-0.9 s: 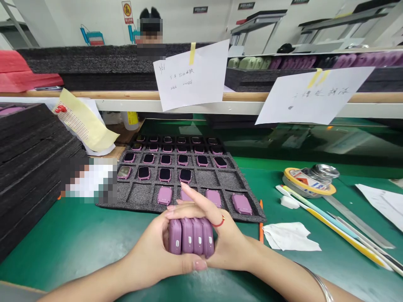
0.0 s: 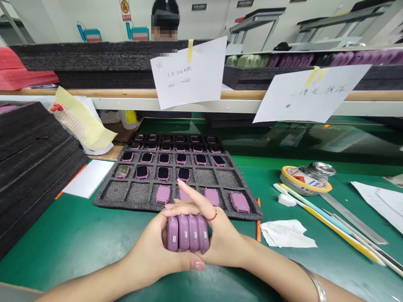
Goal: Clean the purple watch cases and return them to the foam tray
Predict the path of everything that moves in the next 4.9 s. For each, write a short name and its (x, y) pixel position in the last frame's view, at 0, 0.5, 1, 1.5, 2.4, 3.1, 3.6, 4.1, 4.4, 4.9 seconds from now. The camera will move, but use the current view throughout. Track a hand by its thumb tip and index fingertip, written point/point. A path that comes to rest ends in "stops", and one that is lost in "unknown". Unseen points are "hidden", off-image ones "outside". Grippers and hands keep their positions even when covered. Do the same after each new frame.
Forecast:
stack of four purple watch cases: (187, 233) (180, 229) (185, 233) (181, 233) (186, 231) stops
orange pointed stick: (259, 219) (259, 219) (259, 220) (276, 208) (365, 160) (215, 229) (220, 253) (221, 261) (219, 263) (268, 205)
left hand: (209, 266)/(193, 217) (200, 244)/(185, 211) (205, 256)/(189, 214) (204, 256)/(186, 218) (202, 248)/(192, 220) (204, 250)/(191, 225) (204, 250)/(192, 225) (204, 250)/(191, 225) (202, 252)/(191, 224) (200, 246)/(190, 223)
right hand: (174, 261)/(176, 189) (183, 254)/(179, 192) (259, 221)/(266, 228) (273, 207)/(280, 215) (335, 151)/(332, 168) (193, 229)/(192, 237) (194, 239)/(192, 248) (193, 238)/(192, 248) (198, 250)/(197, 259) (293, 196)/(291, 209)

